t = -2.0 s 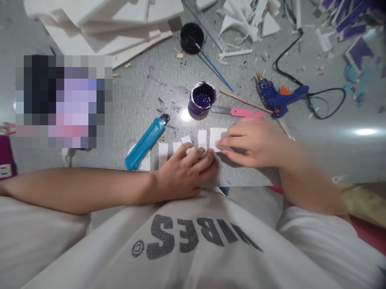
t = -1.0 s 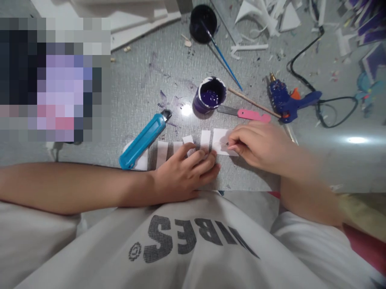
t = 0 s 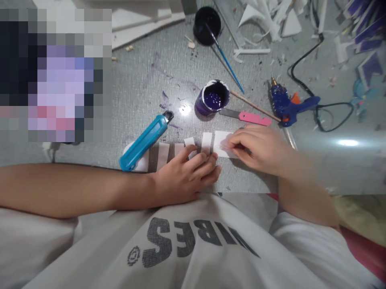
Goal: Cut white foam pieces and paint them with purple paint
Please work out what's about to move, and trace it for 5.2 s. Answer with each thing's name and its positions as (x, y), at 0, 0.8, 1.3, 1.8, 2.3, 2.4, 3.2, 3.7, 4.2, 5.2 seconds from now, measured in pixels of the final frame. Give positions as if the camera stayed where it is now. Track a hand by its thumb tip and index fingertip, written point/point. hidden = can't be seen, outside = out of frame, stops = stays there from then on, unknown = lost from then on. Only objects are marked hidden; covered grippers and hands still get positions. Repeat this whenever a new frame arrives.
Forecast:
right hand: (230, 145)/(224, 151) (230, 144)/(227, 150) (225, 147)/(228, 151) (227, 145)/(226, 151) (227, 147)/(226, 153) (228, 147)/(225, 152) (225, 146)/(223, 149) (223, 148)/(225, 151) (224, 148)/(226, 152) (223, 147)/(232, 154)

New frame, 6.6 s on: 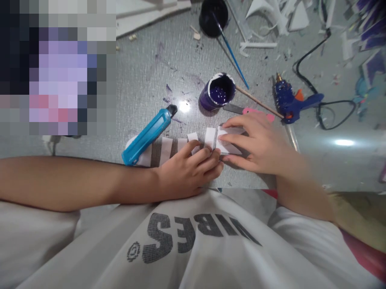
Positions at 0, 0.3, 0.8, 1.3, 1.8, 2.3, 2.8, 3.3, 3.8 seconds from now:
right hand: (221, 152)/(218, 142) (221, 152)/(220, 145) (231, 138)/(227, 144) (229, 137)/(229, 143) (233, 136)/(226, 144) (224, 144)/(226, 147) (225, 143)/(227, 148) (224, 146)/(227, 151) (226, 142)/(225, 147)

